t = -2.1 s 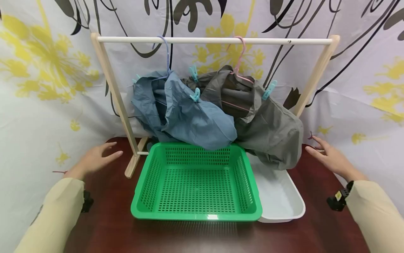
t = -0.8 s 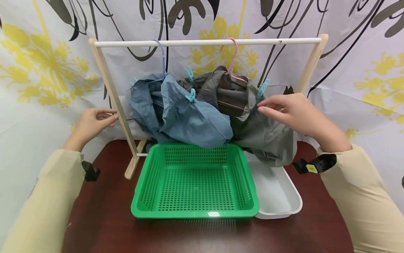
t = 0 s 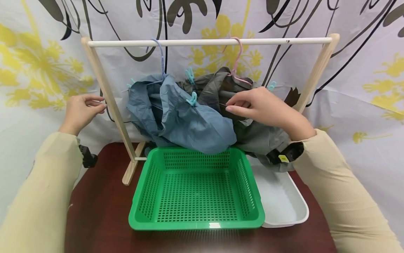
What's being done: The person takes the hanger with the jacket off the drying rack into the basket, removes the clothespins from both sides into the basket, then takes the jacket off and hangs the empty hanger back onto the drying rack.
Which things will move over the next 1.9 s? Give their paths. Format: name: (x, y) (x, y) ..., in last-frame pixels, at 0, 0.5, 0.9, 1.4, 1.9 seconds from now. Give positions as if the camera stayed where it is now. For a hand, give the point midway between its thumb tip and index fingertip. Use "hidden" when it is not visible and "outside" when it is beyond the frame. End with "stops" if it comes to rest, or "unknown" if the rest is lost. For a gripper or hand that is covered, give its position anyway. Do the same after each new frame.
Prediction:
blue clothes hanger: (163, 75) (163, 75) (164, 76) (166, 76) (175, 65)
teal clothespin: (193, 99) (193, 99) (193, 99) (201, 95) (212, 85)
teal clothespin: (131, 84) (131, 84) (131, 84) (124, 85) (124, 75)
right hand: (231, 109) (214, 118) (211, 119) (220, 111) (231, 101)

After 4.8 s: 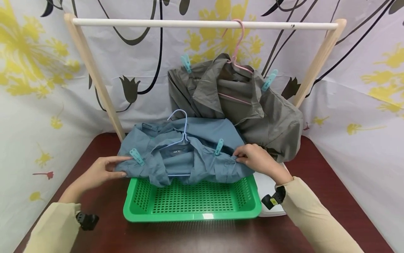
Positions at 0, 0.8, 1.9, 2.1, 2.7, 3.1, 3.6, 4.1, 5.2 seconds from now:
teal clothespin: (219, 147) (218, 146) (219, 147) (219, 147) (238, 146) (250, 149) (266, 159) (267, 174) (262, 189)
right hand: (238, 160) (237, 150) (226, 144) (228, 142) (247, 142) (260, 147) (275, 158) (274, 172) (269, 183)

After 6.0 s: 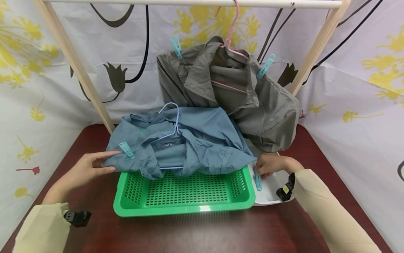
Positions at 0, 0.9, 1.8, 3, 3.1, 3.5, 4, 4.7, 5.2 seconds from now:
right hand: (264, 174) (267, 158) (234, 141) (186, 136) (183, 136) (168, 137) (149, 138) (131, 139) (127, 147)

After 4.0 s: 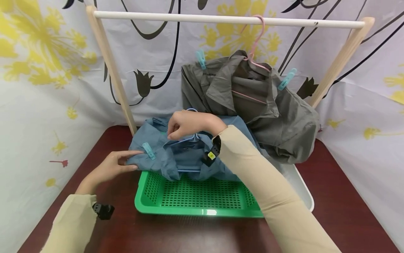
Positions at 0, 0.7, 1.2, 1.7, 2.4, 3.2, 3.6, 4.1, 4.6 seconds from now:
teal clothespin: (148, 150) (148, 150) (149, 152) (150, 150) (150, 149) (158, 138) (168, 137) (186, 138) (204, 140)
right hand: (172, 139) (155, 140) (151, 147) (150, 147) (153, 146) (162, 135) (173, 133) (191, 134) (210, 135)

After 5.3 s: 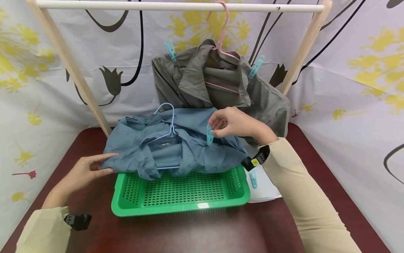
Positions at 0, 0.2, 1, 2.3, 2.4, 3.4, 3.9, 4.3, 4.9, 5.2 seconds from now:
teal clothespin: (210, 135) (218, 136) (245, 147) (257, 176) (257, 177) (258, 179) stops
right hand: (215, 130) (223, 130) (253, 141) (264, 170) (263, 171) (262, 171) (264, 168) (265, 159) (257, 148) (251, 144)

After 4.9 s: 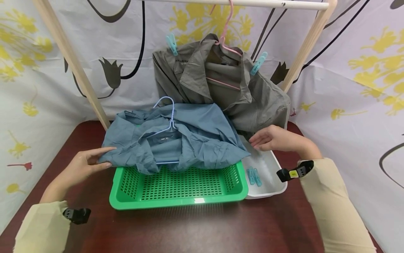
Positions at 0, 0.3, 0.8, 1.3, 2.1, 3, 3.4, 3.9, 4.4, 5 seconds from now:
blue jacket: (174, 138) (174, 139) (174, 139) (174, 139) (175, 139) (178, 127) (179, 115) (179, 116) (179, 117) (179, 121)
blue clothes hanger: (172, 124) (172, 124) (172, 124) (172, 124) (172, 123) (179, 91) (179, 72) (179, 74) (179, 75) (186, 81)
left hand: (117, 157) (118, 157) (118, 157) (117, 157) (116, 157) (117, 117) (113, 98) (110, 100) (110, 103) (115, 105)
right hand: (257, 146) (251, 141) (233, 136) (220, 141) (218, 144) (229, 117) (233, 104) (232, 105) (221, 91) (191, 56)

